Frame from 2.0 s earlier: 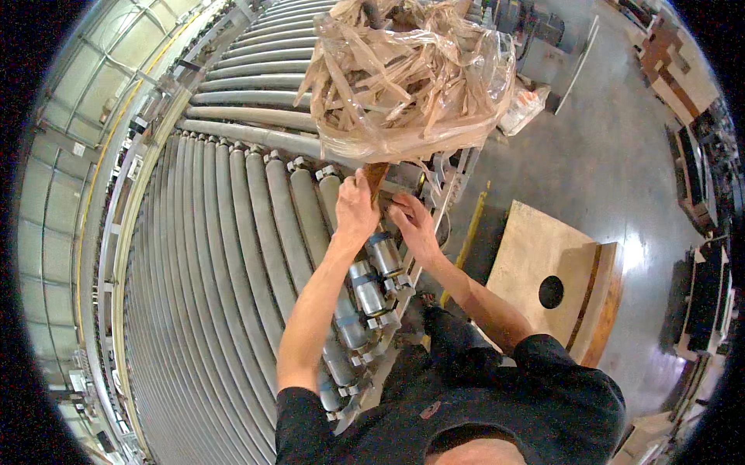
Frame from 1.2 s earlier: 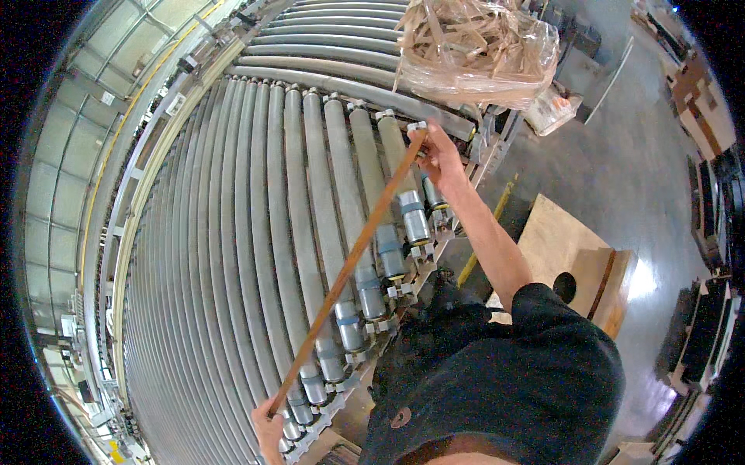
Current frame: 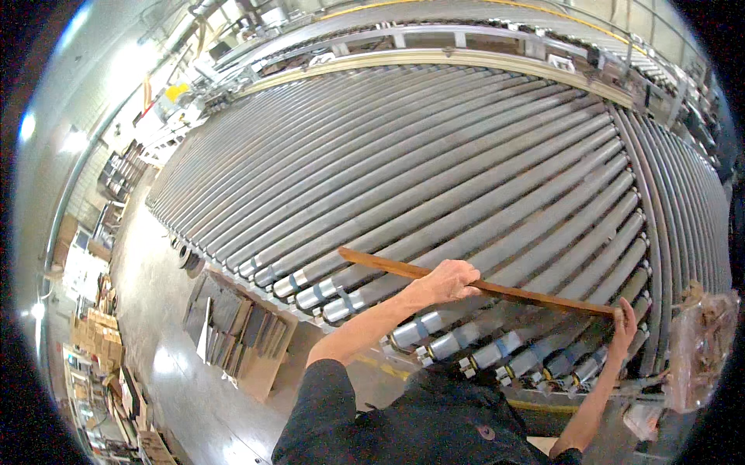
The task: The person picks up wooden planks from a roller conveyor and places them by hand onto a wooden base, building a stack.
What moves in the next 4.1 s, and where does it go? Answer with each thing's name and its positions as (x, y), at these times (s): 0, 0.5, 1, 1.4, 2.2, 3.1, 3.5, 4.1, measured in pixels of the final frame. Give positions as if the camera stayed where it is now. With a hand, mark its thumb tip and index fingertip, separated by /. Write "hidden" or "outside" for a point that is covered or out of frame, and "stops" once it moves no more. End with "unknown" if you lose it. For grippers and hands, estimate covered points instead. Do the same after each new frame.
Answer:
brown wooden plank: (489, 288) (499, 283) (510, 256) (514, 250) (502, 246) stops
brown wooden plank: hidden hidden hidden hidden (661, 342) (584, 338) (568, 334) (531, 336)
left hand: (477, 294)/(469, 280) (475, 273)/(463, 269) (465, 259)/(461, 252) (464, 257)/(461, 249) (471, 252)/(466, 246) (565, 328)/(565, 318) (448, 344)/(479, 320) (386, 320)/(377, 324)
right hand: (618, 311)/(621, 302) (623, 296)/(612, 305) (624, 349)/(625, 346) (614, 341)/(618, 340) (627, 350)/(628, 346) (518, 342)/(511, 339) (606, 333)/(604, 330) (641, 316)/(636, 318)

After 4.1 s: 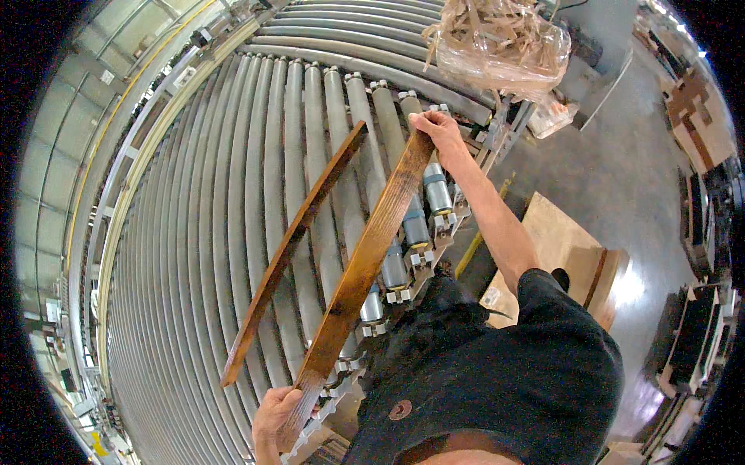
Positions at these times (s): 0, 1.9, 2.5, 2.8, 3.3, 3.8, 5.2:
brown wooden plank: (285, 250) (285, 231) (291, 228) (289, 235) stops
brown wooden plank: (364, 265) (295, 232) (300, 230) (297, 239) (294, 245) stops
brown wooden plank: hidden hidden hidden hidden hidden (454, 108) (355, 246)
left hand: (304, 395)/(310, 400) (273, 284)/(262, 279) (277, 284)/(263, 276) (278, 283)/(265, 276) (258, 274)/(233, 261) (320, 242)/(309, 228) (285, 403)/(285, 399)
right hand: (414, 117)/(414, 123) (381, 138)/(375, 124) (435, 142)/(434, 132) (447, 133)/(444, 129) (475, 121)/(473, 119) (462, 108)/(475, 111) (433, 116)/(435, 117)

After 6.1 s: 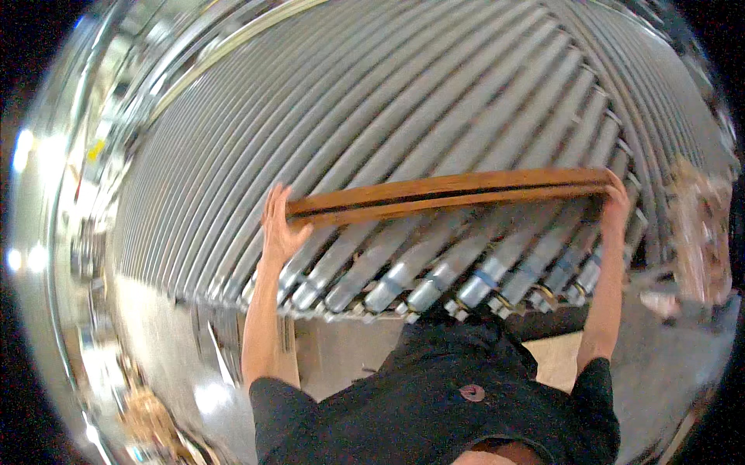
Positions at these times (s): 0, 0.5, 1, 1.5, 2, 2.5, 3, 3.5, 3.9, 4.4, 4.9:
brown wooden plank: (448, 183) (430, 199) (445, 183) (447, 176) (462, 160) (455, 159) (451, 159) (454, 161) (455, 164) (481, 159) (531, 169)
brown wooden plank: (448, 188) (431, 204) (447, 189) (451, 184) (473, 171) (471, 172) (470, 173) (478, 177) (503, 179) hidden hidden
brown wooden plank: (448, 202) (431, 211) (450, 196) (454, 191) (478, 179) (476, 181) (475, 181) (483, 184) (510, 186) hidden hidden
brown wooden plank: hidden hidden hidden hidden hidden (731, 222) (731, 222) (731, 222) (731, 222) (728, 215) (719, 273)
left hand: (304, 223)/(287, 193) (271, 211)/(274, 209) (285, 202)/(269, 191) (405, 213)/(391, 184) (404, 211)/(382, 189) (407, 208)/(394, 191) (408, 214)/(396, 191) (415, 222)/(415, 188) (470, 204)/(468, 152) (559, 186)/(538, 138) (634, 221)/(621, 191)
right hand: (609, 184)/(605, 169) (606, 170)/(598, 164) (593, 159)/(589, 156) (598, 165)/(588, 154) (591, 169)/(591, 163) (628, 249)/(632, 245) (630, 265)/(632, 259) (645, 287)/(645, 283) (710, 271)/(708, 268) (700, 198)/(708, 212) (691, 289)/(684, 293)

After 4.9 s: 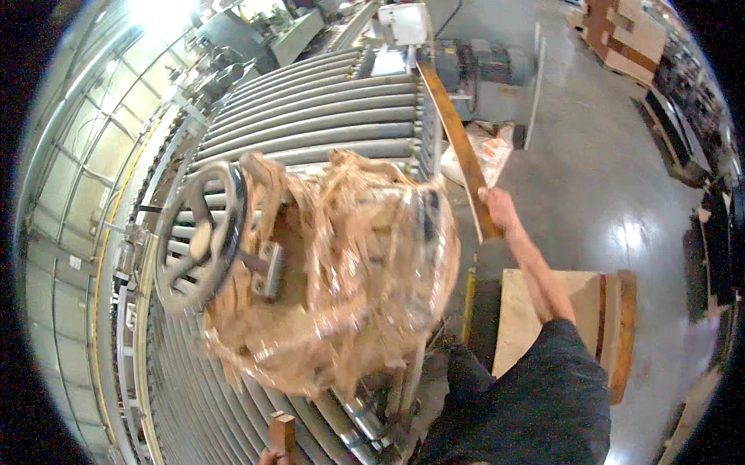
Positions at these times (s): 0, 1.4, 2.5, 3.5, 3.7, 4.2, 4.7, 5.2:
brown wooden plank: (279, 448) outside outside hidden hidden hidden hidden hidden
brown wooden plank: (462, 145) outside outside outside outside outside outside (614, 433)
left hand: (295, 463)/(276, 451) outside outside outside outside outside outside (596, 437)/(584, 430)
right hand: (482, 189)/(486, 196) (527, 333)/(523, 328) (279, 393)/(276, 387) (290, 425)/(277, 406) outside outside outside outside/(575, 461)

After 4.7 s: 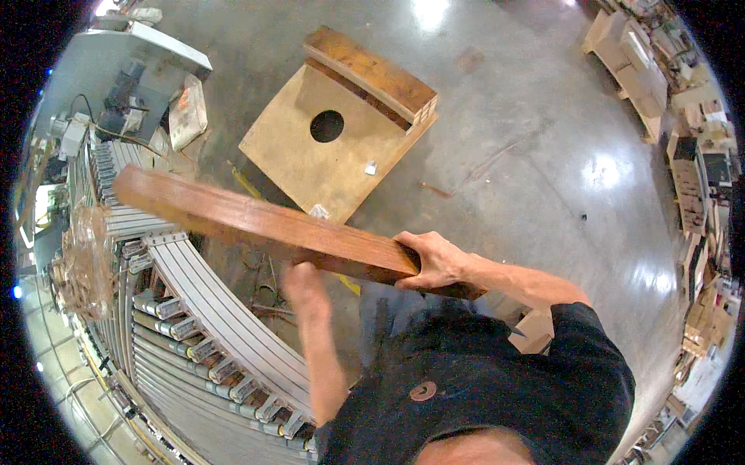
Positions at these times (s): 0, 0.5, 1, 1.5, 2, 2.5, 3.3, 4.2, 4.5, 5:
brown wooden plank: (309, 238) (315, 123) (344, 91) (357, 93) (371, 98) (371, 95) (360, 89) (352, 86) stops
left hand: (295, 264)/(289, 240) (340, 140)/(338, 150) (356, 101)/(357, 109) (359, 92)/(359, 101) (361, 90)/(361, 96) (357, 90)/(359, 96) (346, 81)/(344, 91) (375, 123)/(367, 127) (363, 77)/(353, 82) (366, 73)/(353, 78)
right hand: (400, 285)/(395, 244) (384, 195)/(389, 178) (408, 152)/(411, 156) (404, 136)/(409, 137) (407, 131)/(412, 129) (413, 142)/(412, 132) (411, 138)/(413, 136) (413, 79)/(416, 79) (364, 49)/(373, 47) (362, 51)/(370, 48)

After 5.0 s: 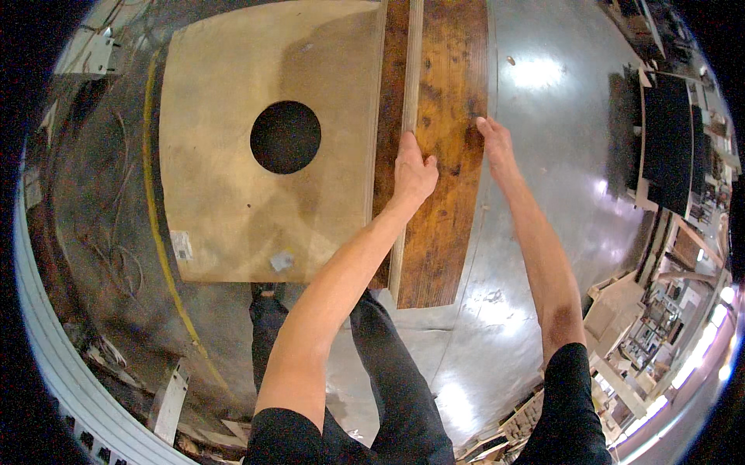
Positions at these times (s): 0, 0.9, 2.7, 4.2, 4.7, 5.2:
left hand: (431, 156)/(406, 130) (258, 349)/(255, 339) unknown
right hand: (475, 117)/(483, 116) (410, 402)/(407, 406) (225, 425)/(225, 413) unknown

